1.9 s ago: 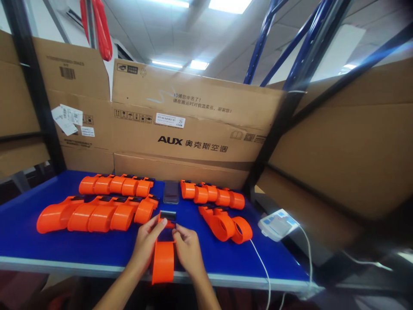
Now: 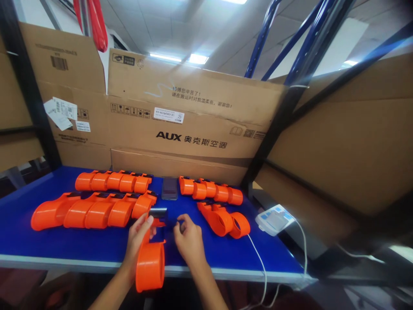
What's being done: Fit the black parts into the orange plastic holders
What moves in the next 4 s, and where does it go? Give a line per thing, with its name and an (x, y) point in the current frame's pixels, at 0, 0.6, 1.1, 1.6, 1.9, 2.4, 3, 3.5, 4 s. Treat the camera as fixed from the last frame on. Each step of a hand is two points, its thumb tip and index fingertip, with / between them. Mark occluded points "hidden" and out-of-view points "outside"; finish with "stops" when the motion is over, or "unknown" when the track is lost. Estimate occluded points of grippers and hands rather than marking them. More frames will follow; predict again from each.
orange tape dispenser holder: (150, 260) (152, 263) (154, 263) (153, 261) (150, 271) (153, 278) (158, 282) (152, 290) (146, 284)
dark plastic blade cover: (158, 212) (162, 215) (164, 217) (163, 215) (161, 217) (162, 226) (162, 230) (166, 242) (188, 211)
left hand: (153, 215)/(154, 219) (158, 216)/(157, 220) (159, 217)/(160, 218) (159, 217)/(159, 218) (161, 220)/(161, 219) (165, 226)/(167, 222) (170, 231)/(169, 225) (164, 236)/(168, 236) (159, 228)/(162, 235)
right hand: (178, 222)/(175, 219) (176, 222)/(174, 218) (176, 225)/(172, 219) (170, 227)/(171, 208) (168, 232)/(169, 210) (173, 242)/(172, 215) (176, 245)/(171, 220) (172, 255)/(169, 240) (186, 207)/(185, 216)

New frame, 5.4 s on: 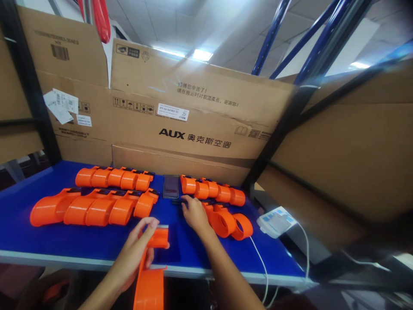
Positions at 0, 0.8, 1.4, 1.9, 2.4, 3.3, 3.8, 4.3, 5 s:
orange tape dispenser holder: (150, 280) (156, 275) (138, 272) (145, 266) (164, 191) (160, 178) stops
orange tape dispenser holder: (144, 205) (144, 205) (144, 205) (144, 205) (144, 205) (154, 211) (156, 210) (158, 209) (182, 205)
dark plastic blade cover: (179, 202) hidden hidden hidden hidden (183, 212) (183, 212) (183, 212) hidden
small metal blade: (162, 226) (163, 217) (174, 200) (173, 204) (173, 204) (173, 204) (173, 204) (173, 204) hidden
dark plastic blade cover: (154, 192) (154, 192) (154, 192) (154, 192) (154, 192) (154, 192) (154, 192) (154, 192) (186, 180)
left hand: (157, 220)/(160, 221) (154, 228)/(152, 217) (143, 222)/(141, 212) (150, 215)/(148, 205) unknown
right hand: (184, 203)/(181, 198) (168, 218)/(169, 220) (179, 201)/(177, 202) (176, 207)/(172, 199) (166, 210)/(167, 180) (161, 185)/(161, 170) (160, 191)/(160, 171) (181, 175)/(178, 178) (184, 189)/(181, 189)

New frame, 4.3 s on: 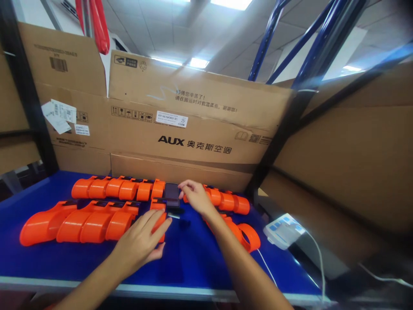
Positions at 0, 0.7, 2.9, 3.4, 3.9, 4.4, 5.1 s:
orange tape dispenser holder: (157, 222) (182, 218) (167, 223) (170, 223) (172, 227) (172, 230) (170, 232)
dark plastic blade cover: (159, 202) (187, 190) (174, 194) (172, 195) (173, 195) (171, 194) (170, 198)
left hand: (158, 236)/(170, 219) (171, 197)/(167, 180) (166, 194)/(166, 199) (167, 195)/(167, 194) (169, 196)/(167, 193) (175, 197)/(173, 194) (172, 196)/(171, 195)
right hand: (180, 183)/(178, 186) (184, 199)/(181, 198) (198, 234)/(194, 229) (197, 238)/(193, 231) (187, 215)/(185, 205) (177, 203)/(177, 188) (176, 208)/(174, 191)

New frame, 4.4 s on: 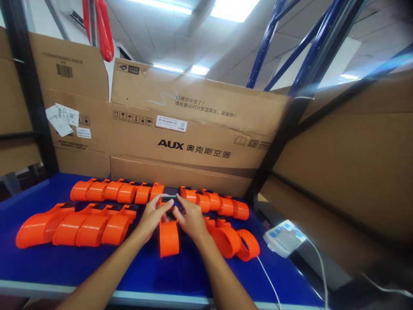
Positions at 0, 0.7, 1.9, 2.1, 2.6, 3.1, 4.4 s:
orange tape dispenser holder: (169, 235) (166, 237) (164, 241) (168, 245) (161, 240) (160, 240) (156, 244)
dark plastic blade cover: (169, 198) (167, 202) (167, 203) (170, 205) (189, 207) (179, 216) hidden
left hand: (173, 201)/(171, 198) (171, 200)/(169, 200) (170, 201)/(170, 201) (172, 203)/(173, 206) (165, 198)/(164, 201) (165, 200)/(164, 201) (159, 198)/(159, 205)
right hand: (175, 207)/(175, 193) (174, 213)/(172, 195) (175, 214)/(173, 199) (176, 214)/(174, 204) (186, 203)/(183, 207) (176, 218)/(175, 214) (170, 212)/(168, 210)

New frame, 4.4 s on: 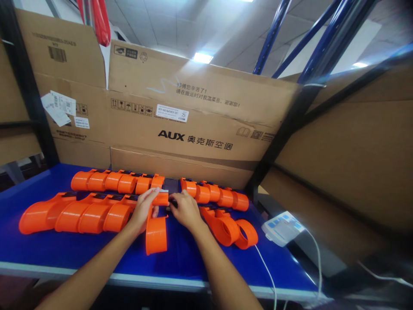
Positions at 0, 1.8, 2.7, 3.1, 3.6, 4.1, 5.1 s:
orange tape dispenser holder: (156, 231) (151, 228) (156, 227) (171, 206) (148, 220) (138, 219) (118, 217)
orange tape dispenser holder: (117, 217) (117, 217) (117, 217) (117, 217) (113, 212) (133, 195) (169, 216)
dark plastic blade cover: (133, 198) (133, 198) (133, 198) (130, 194) (127, 188) (150, 173) (173, 181)
left hand: (160, 188)/(160, 195) (156, 186)/(155, 194) (161, 189)/(159, 194) (140, 216)/(145, 188) (111, 220)/(133, 201) (134, 215)/(157, 203) (170, 188)/(169, 179)
right hand: (170, 202)/(169, 200) (171, 203)/(170, 203) (164, 233)/(160, 200) (166, 226)/(169, 189) (141, 237)/(144, 206) (141, 213)/(138, 203) (176, 197)/(176, 190)

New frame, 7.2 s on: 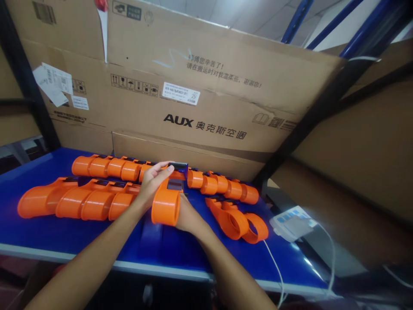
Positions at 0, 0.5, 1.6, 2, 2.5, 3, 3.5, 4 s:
orange tape dispenser holder: (166, 204) (167, 207) (171, 217) (171, 215) (172, 215) (172, 217) (170, 217) (162, 216)
dark plastic blade cover: (179, 168) (179, 172) (177, 178) (175, 180) (175, 181) (175, 180) (179, 182) (197, 183)
left hand: (173, 167)/(175, 161) (176, 173)/(175, 168) (182, 183)/(179, 180) (180, 180)/(177, 179) (179, 180)/(177, 180) (181, 182)/(178, 182) (177, 177)/(178, 181) (174, 175)/(173, 179)

